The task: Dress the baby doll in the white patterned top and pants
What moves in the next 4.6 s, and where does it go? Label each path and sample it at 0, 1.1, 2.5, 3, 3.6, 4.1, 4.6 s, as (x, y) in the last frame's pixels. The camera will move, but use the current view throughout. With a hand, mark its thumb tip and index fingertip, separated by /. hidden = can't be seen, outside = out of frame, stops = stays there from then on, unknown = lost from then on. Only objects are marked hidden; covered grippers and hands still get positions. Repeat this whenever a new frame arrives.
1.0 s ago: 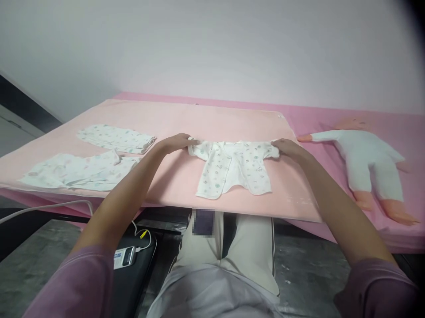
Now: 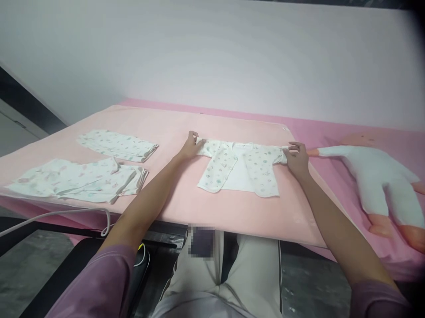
left hand: (206, 140)/(199, 138) (239, 143)/(233, 143) unknown
right hand: (284, 149)/(289, 143) (233, 167)/(241, 170) (200, 183)/(194, 174) (237, 169)/(232, 160) (251, 182)/(256, 184) (297, 178)/(301, 180) (278, 180)/(292, 183)

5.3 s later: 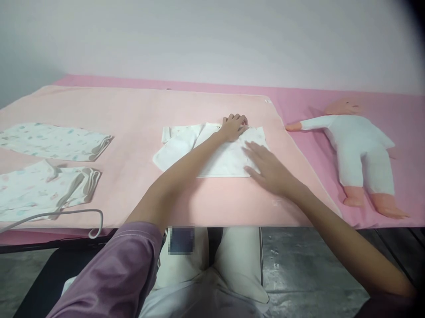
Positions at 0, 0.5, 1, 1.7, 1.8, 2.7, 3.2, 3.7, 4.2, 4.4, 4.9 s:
left hand: (248, 128)/(247, 126) (229, 123)/(231, 121) (198, 122)/(197, 117) (198, 138)/(200, 126) (199, 137)/(201, 124) (166, 247)/(177, 224) (195, 252)/(171, 226) (196, 248)/(173, 226) stops
right hand: (249, 167)/(245, 150) (245, 176)/(235, 159) (241, 142)/(237, 126) (227, 138)/(227, 124) (226, 139)/(223, 125) (191, 241)/(198, 239) (190, 243)/(198, 239) (191, 242)/(198, 239) stops

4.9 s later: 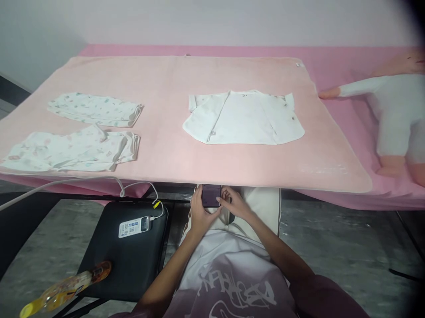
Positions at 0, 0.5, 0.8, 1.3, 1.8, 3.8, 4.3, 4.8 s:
dark smartphone: (211, 195) (211, 195) (211, 195) (218, 196) (231, 194) stops
left hand: (221, 205)/(200, 186) (220, 204)/(201, 186) (220, 204)/(201, 186) (227, 208)/(208, 187) (222, 194)/(221, 184) (226, 201)/(224, 188) (225, 186)/(229, 178) (229, 192)/(227, 179)
right hand: (217, 198)/(221, 198) (218, 199)/(222, 198) (218, 198)/(221, 198) (220, 198)/(220, 186) (231, 194)/(231, 179) (232, 196)/(234, 179) (234, 193)/(238, 177) unknown

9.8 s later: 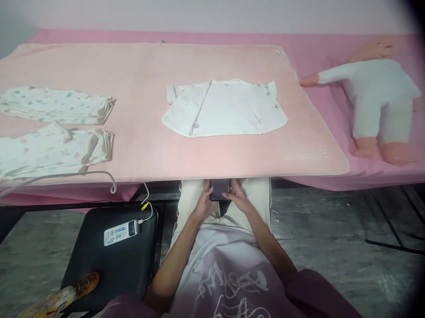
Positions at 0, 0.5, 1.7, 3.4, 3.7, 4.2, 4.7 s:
dark smartphone: (220, 189) (220, 189) (221, 189) (220, 189) (219, 189) (219, 188) (211, 190)
left hand: (214, 186)/(216, 175) (218, 187)/(215, 175) (220, 192)/(214, 174) (212, 183)/(216, 175) (212, 183)/(216, 175) (211, 184)/(214, 175) (197, 183)/(206, 177)

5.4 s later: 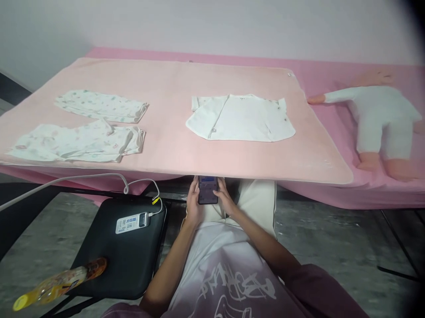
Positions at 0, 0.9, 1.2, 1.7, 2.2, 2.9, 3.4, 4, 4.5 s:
dark smartphone: (208, 189) (210, 191) (210, 191) (218, 192) (224, 193) stops
left hand: (199, 187)/(198, 177) (207, 192)/(199, 178) (203, 187)/(199, 178) (217, 193)/(217, 182) (222, 196)/(221, 182) (218, 192)/(222, 183) stops
right hand: (212, 190)/(211, 175) (215, 191)/(213, 177) (215, 192)/(214, 177) (225, 193)/(222, 180) (227, 197)/(230, 181) (227, 196)/(229, 180) (226, 198)/(229, 181) (225, 200)/(229, 181) (226, 195)/(230, 181)

